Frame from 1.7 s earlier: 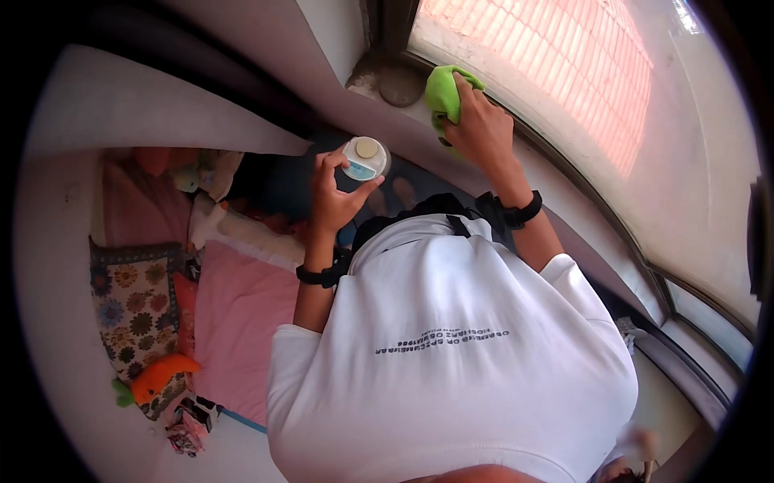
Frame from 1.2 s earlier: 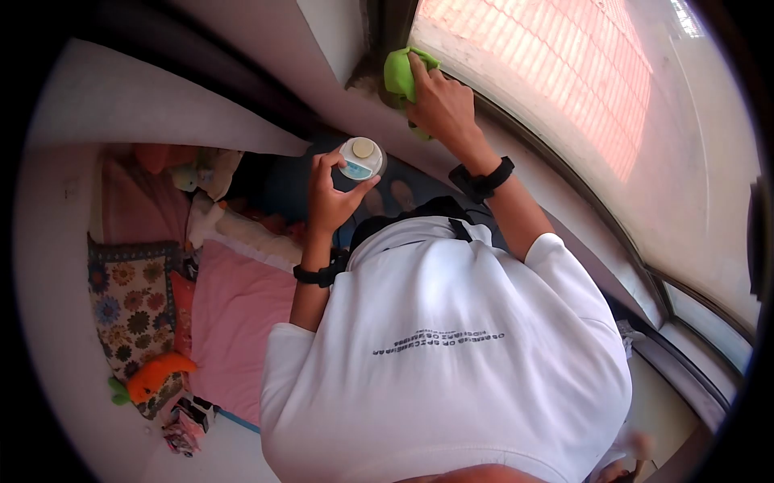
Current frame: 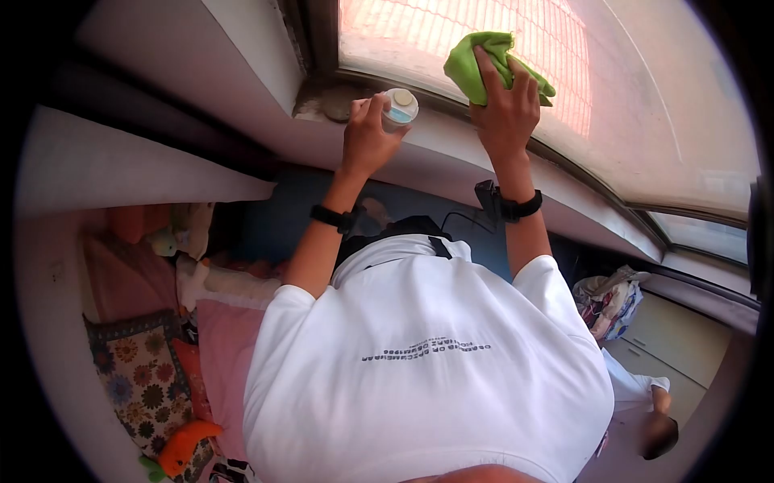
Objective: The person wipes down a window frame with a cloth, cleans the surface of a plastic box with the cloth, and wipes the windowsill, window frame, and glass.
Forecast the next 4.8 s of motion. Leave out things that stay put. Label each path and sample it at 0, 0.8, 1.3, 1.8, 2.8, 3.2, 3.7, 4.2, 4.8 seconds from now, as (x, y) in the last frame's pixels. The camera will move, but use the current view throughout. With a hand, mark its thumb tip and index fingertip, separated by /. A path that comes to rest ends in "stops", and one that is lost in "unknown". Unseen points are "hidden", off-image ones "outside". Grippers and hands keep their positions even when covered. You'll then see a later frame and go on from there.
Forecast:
green cloth: (486, 66) (585, 64) (447, 48) (582, 92) (451, 7) (443, 30) outside (700, 97) (681, 98)
left hand: (407, 123)/(387, 105) (403, 116)/(385, 98) (404, 115)/(386, 89) (348, 23)/(309, 4) (336, 14)/outside (333, 17)/outside (333, 17)/outside (333, 17)/outside (524, 51)/(530, 22)
right hand: (480, 94)/(468, 59) (545, 62)/(592, 53) (445, 65)/(433, 41) (567, 98)/(590, 81) (427, 27)/outside (421, 64)/(411, 54) outside (677, 77)/(702, 83) (669, 87)/(698, 92)

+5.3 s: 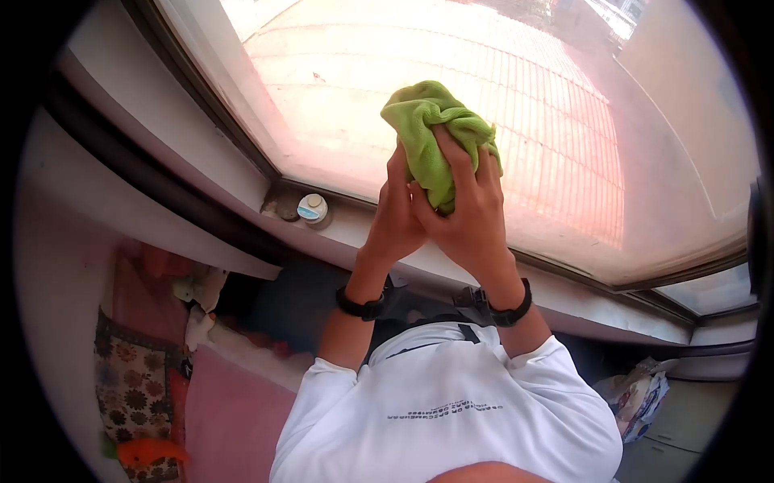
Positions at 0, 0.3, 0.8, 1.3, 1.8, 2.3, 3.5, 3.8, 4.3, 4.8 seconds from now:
green cloth: (435, 135) (354, 159) (443, 181) (463, 87) (448, 215) outside (404, 25) (447, 151) (595, 205) (552, 237)
left hand: (454, 193)/(407, 126) (357, 192)/(325, 160) (429, 213)/(417, 165) (445, 110)/(443, 44) (419, 215)/(426, 187) unknown
right hand: (420, 187)/(439, 123) (347, 205)/(335, 142) (448, 219)/(449, 167) (460, 132)/(489, 86) (461, 219)/(456, 185) unknown

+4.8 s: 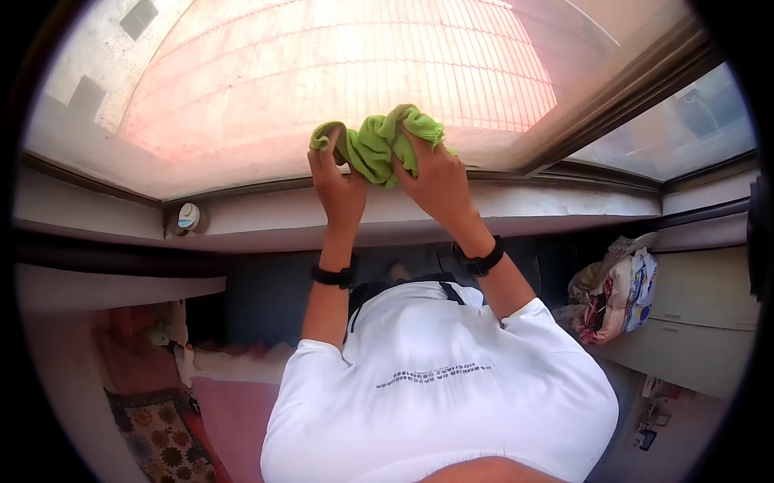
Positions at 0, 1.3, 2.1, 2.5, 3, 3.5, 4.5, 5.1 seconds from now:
green cloth: (379, 142) (369, 161) (362, 158) (446, 157) (413, 172) (491, 203) (476, 192) (427, 172)
left hand: (352, 152)/(336, 123) (359, 186)/(354, 179) (343, 152)/(331, 147) (408, 149)/(400, 147) (398, 171)/(393, 161) (461, 214)/(460, 197) (479, 207)/(482, 209) (413, 202)/(417, 171)
right hand: (396, 156)/(404, 120) (386, 173)/(399, 152) (359, 177)/(393, 142) (463, 163)/(489, 141) (421, 192)/(430, 166) (501, 192)/(512, 176) (473, 180)/(489, 173) (439, 178)/(465, 171)

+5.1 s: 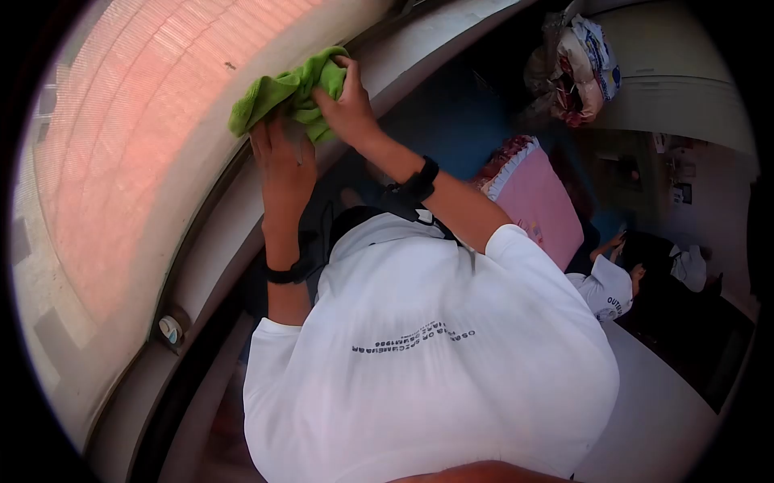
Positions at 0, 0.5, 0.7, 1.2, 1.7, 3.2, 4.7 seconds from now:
green cloth: (294, 93) (309, 108) (270, 134) (424, 83) outside outside hidden
left hand: (306, 134)/(282, 104) (318, 145)/(288, 122) (282, 189)/(252, 171) (405, 81)/(387, 62) (436, 18)/outside unknown
right hand: (311, 87)/(334, 56) (342, 86)/(353, 64) (280, 127)/(292, 89) (427, 91)/(403, 67) (420, 14)/outside unknown

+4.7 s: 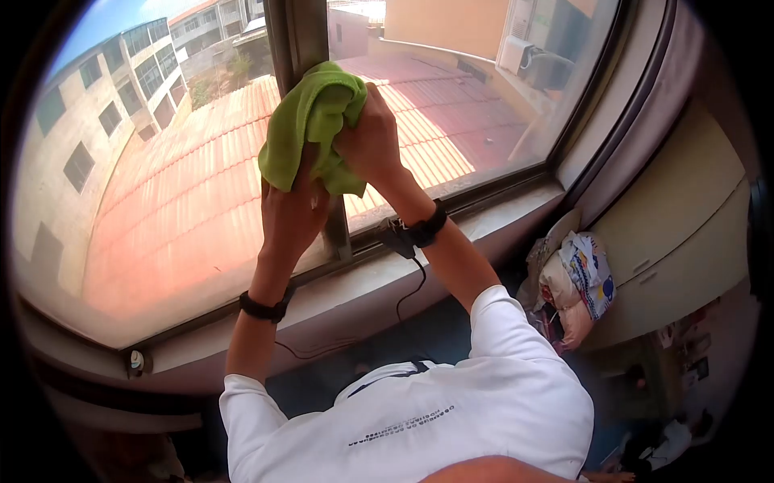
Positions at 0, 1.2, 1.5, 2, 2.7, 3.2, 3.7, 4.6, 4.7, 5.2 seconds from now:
green cloth: (314, 124) (375, 156) (342, 82) (474, 32) (412, 143) (423, 94) (452, 104) (415, 117) (410, 118) (452, 86)
left hand: (313, 187)/(303, 145) (389, 178)/(376, 152) (392, 105)/(364, 72) (489, 66)/(476, 33) (442, 208)/(417, 187) (427, 119)/(394, 94) (430, 103)/(417, 86) (398, 128)/(387, 115) (400, 127)/(387, 111) (415, 93)/(403, 73)
right hand: (327, 124)/(336, 104) (384, 169)/(372, 126) (367, 104)/(361, 60) (476, 48)/(492, 20) (430, 120)/(444, 105) (476, 73)/(491, 63) (520, 66)/(533, 82) (484, 81)/(509, 87) (481, 92)/(497, 94) (535, 77)/(493, 73)

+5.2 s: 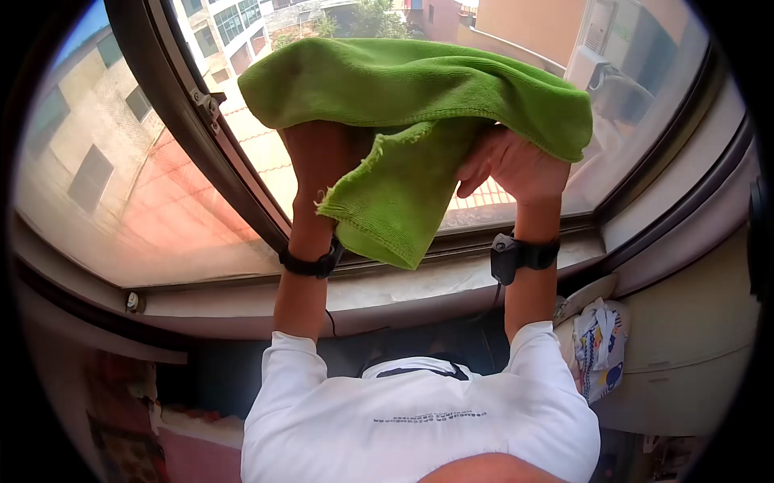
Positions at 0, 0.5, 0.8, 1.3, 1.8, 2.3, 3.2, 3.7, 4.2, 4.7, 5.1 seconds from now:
green cloth: (411, 115) (426, 191) (388, 232) (458, 207) (406, 170) (337, 93) (401, 188) (353, 135) (292, 156) (257, 160) (301, 23)
left hand: (375, 116)/(359, 88) (391, 172)/(383, 156) (396, 226)/(388, 216) (441, 212)/(419, 170) (385, 207)/(368, 164) (383, 141)/(383, 97) (417, 180)/(372, 119) (339, 137)/(324, 96) (265, 191)/(300, 158) (251, 202)/(276, 167) (288, 69)/(318, 44)
right hand: (559, 114)/(478, 98) (480, 232)/(462, 212) (445, 320)/(431, 294) (446, 235)/(462, 200) (398, 195)/(402, 143) (310, 138)/(306, 94) (355, 76)/(367, 71) (373, 135)/(353, 123) (290, 128)/(276, 110) (253, 172)/(228, 131) (304, 59)/(275, 36)

